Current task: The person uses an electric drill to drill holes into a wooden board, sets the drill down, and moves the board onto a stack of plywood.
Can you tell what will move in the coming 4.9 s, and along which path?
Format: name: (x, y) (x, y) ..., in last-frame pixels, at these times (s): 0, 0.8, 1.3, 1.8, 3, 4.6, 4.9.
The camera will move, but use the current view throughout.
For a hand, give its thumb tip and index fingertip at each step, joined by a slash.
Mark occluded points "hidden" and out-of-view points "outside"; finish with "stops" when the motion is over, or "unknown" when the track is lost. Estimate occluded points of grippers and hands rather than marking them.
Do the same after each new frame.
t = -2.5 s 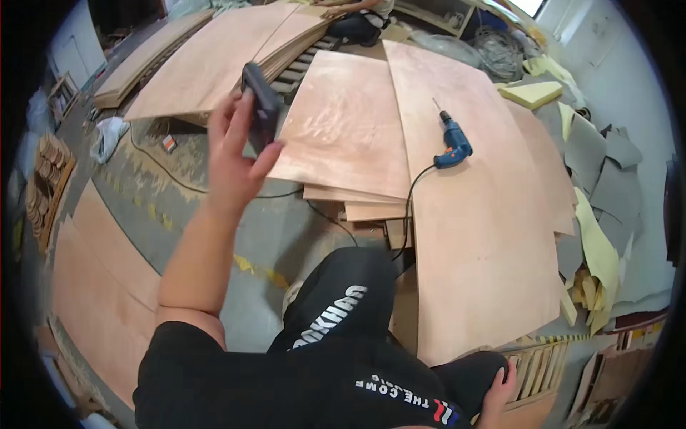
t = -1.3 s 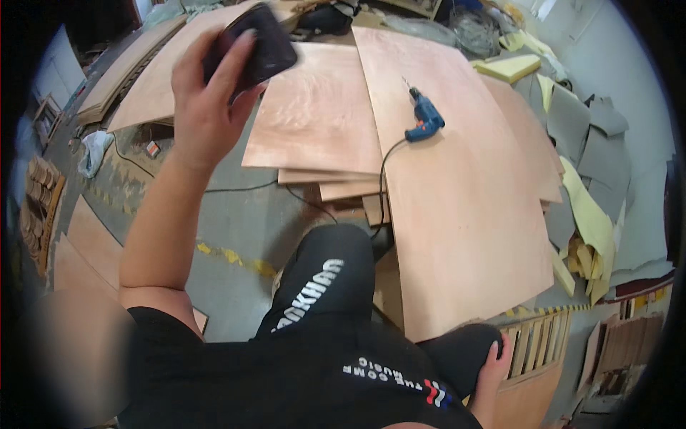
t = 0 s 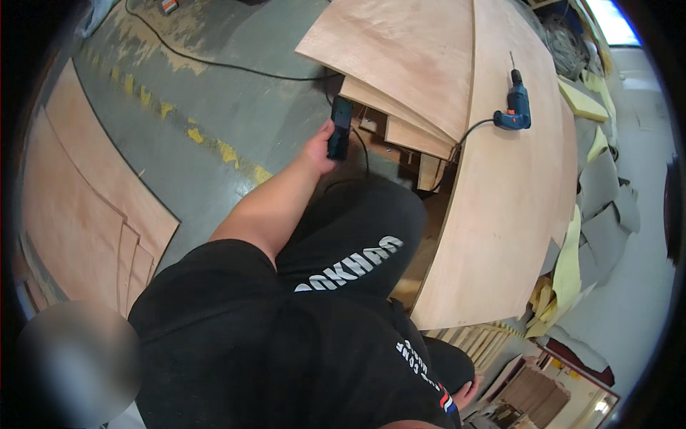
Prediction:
blue corded electric drill: (518, 104) (518, 104) (518, 104) (518, 104) (518, 104) (514, 270) (547, 253)
left hand: (329, 123)/(340, 120) (383, 104)/(381, 108) (378, 119)/(367, 111) (329, 151)/(329, 148) (470, 123)/(466, 108) (505, 256)/(526, 248) (530, 242)/(540, 233)
right hand: (470, 382)/(476, 375) (464, 395)/(471, 388) (456, 393)/(464, 386) (458, 380)/(469, 374) (484, 307)/(488, 296) (523, 301)/(529, 297) (563, 278)/(563, 277)

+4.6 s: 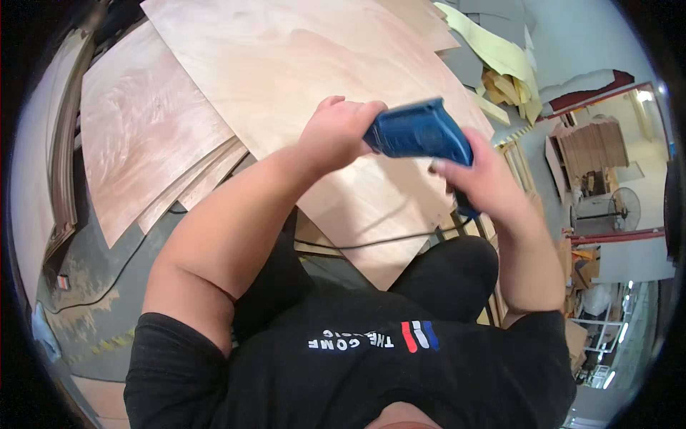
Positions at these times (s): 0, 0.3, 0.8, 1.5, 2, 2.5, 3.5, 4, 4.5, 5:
blue corded electric drill: (418, 131) (430, 76) (433, 84) (431, 86) (418, 88) (427, 88) (413, 85) stops
left hand: (376, 146)/(384, 114) (383, 103)/(386, 80) (393, 105)/(401, 93) (396, 112)/(398, 92) (400, 105)/(397, 95) (415, 106)/(400, 98) (406, 102)/(397, 96) (404, 103)/(396, 94) (402, 103)/(394, 97) (404, 108)/(391, 96)
right hand: (437, 165)/(445, 148) (448, 90)/(453, 84) (452, 96)/(457, 95) (451, 104)/(451, 79) (443, 99)/(432, 67) (447, 101)/(446, 77) stops

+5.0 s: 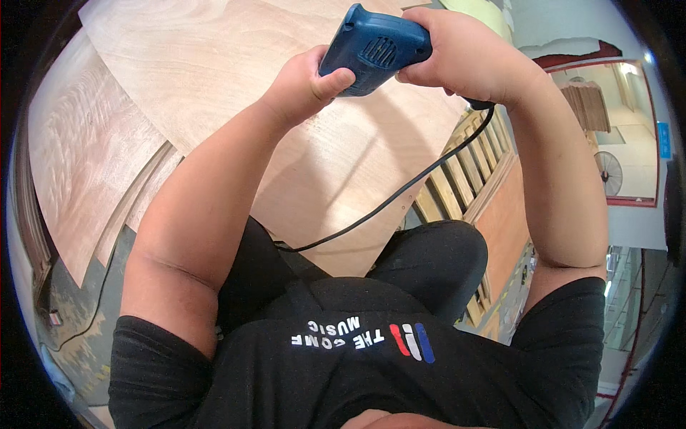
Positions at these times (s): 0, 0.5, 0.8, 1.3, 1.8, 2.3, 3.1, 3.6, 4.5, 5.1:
blue corded electric drill: (371, 50) (363, 68) (375, 56) (400, 44) (412, 53) (404, 50) (396, 42) (393, 47) (373, 65) (484, 157)
left hand: (359, 85)/(346, 65) (350, 93)/(342, 80) (354, 82)/(352, 62) (359, 67)/(366, 32) (359, 70)/(368, 52) (355, 69)/(369, 46) (349, 69)/(359, 49) (344, 77)/(355, 52) (335, 93)/(345, 67) (340, 90)/(339, 72)
right hand: (413, 75)/(420, 48) (394, 93)/(397, 65) (406, 83)/(409, 55) (424, 90)/(431, 59) (440, 83)/(453, 50) (430, 80)/(439, 53) (432, 72)/(432, 46) (429, 76)/(429, 49) (405, 84)/(404, 62) (512, 199)/(523, 167)

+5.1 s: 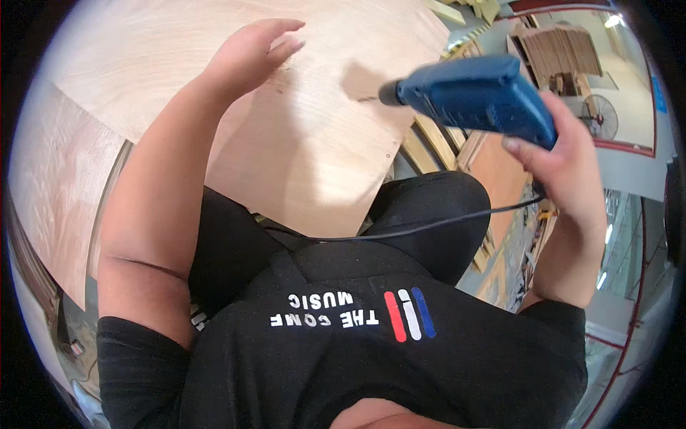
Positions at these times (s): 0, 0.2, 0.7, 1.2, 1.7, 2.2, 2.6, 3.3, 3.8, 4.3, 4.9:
blue corded electric drill: (472, 94) (490, 153) (496, 164) (492, 128) (460, 139) (448, 136) (448, 119) (439, 116) (436, 119) (431, 130) (399, 129)
large pale plywood board: (209, 38) (209, 38) (241, 29) (225, 18) (206, 55) stops
left hand: (297, 42)/(295, 25) (323, 90)/(329, 74) (348, 239)/(348, 234) (344, 236)/(346, 229) (304, 212)/(303, 207) (382, 145)/(398, 100) (394, 142)/(402, 95) (390, 154)/(395, 96) (391, 159)/(394, 99) (382, 166)/(389, 104) (359, 160)/(362, 108)
right hand: (510, 143)/(520, 105) (515, 196)/(528, 165) (515, 206)/(523, 186) (502, 157)/(497, 153) (484, 180)/(489, 154) (477, 185)/(487, 146) (483, 163)/(482, 108) (482, 163)/(481, 100) (481, 166)/(480, 101) (473, 174)/(473, 118) (441, 159)/(432, 123)

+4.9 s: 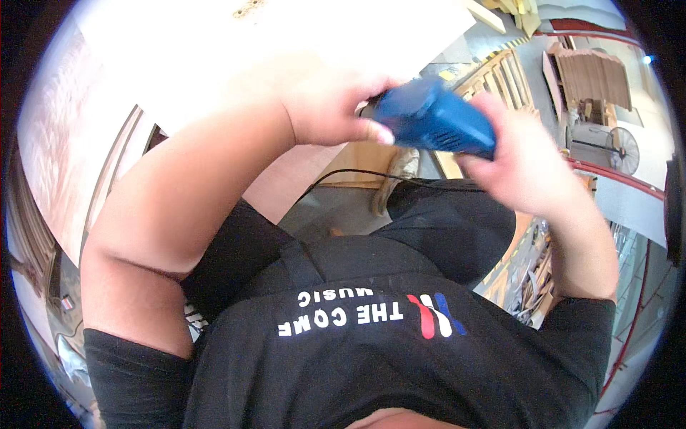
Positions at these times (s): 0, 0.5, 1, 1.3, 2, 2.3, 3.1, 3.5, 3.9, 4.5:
blue corded electric drill: (434, 118) (475, 112) (493, 110) (499, 101) (498, 106) (493, 104) (488, 97) (481, 98) (479, 98) (454, 102)
left hand: (387, 145)/(397, 90) (416, 140)/(433, 79) (420, 124)/(441, 74) (417, 104)/(444, 65) (412, 101)/(438, 68) (419, 109)/(446, 70) (415, 107)/(434, 66) (412, 112)/(433, 71) (407, 112)/(429, 69) (391, 109)/(408, 76)
right hand: (475, 157)/(471, 117) (511, 167)/(517, 115) (529, 174)/(533, 106) (540, 163)/(547, 100) (540, 162)/(549, 101) (531, 162)/(539, 92) (533, 146)/(531, 92) (525, 142)/(521, 98) (519, 142)/(520, 99) (491, 141)/(492, 107)

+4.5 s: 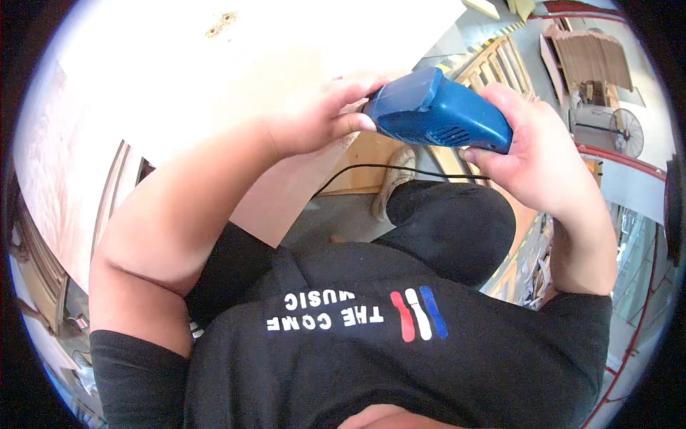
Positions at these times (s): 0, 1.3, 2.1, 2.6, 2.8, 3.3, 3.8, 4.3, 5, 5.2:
blue corded electric drill: (437, 112) (524, 151) (521, 155) (553, 181) (541, 177) (542, 164) (527, 176) (487, 154) (468, 136) (462, 135)
left hand: (372, 124)/(388, 85) (377, 194)/(405, 154) (188, 49)/(148, 48) (456, 186)/(473, 184) outside (427, 185)/(423, 178) (150, 275)/(149, 253) (116, 288)/(125, 269) (92, 333)/(102, 335) (152, 288)/(141, 280)
right hand: (480, 153)/(479, 115) (531, 171)/(517, 165) (532, 179)/(518, 175) (549, 203)/(542, 190) (541, 199)/(535, 188) (539, 184)/(533, 172) (525, 174)/(521, 170) (482, 156)/(478, 157) (462, 138)/(457, 135) (454, 136)/(445, 136)

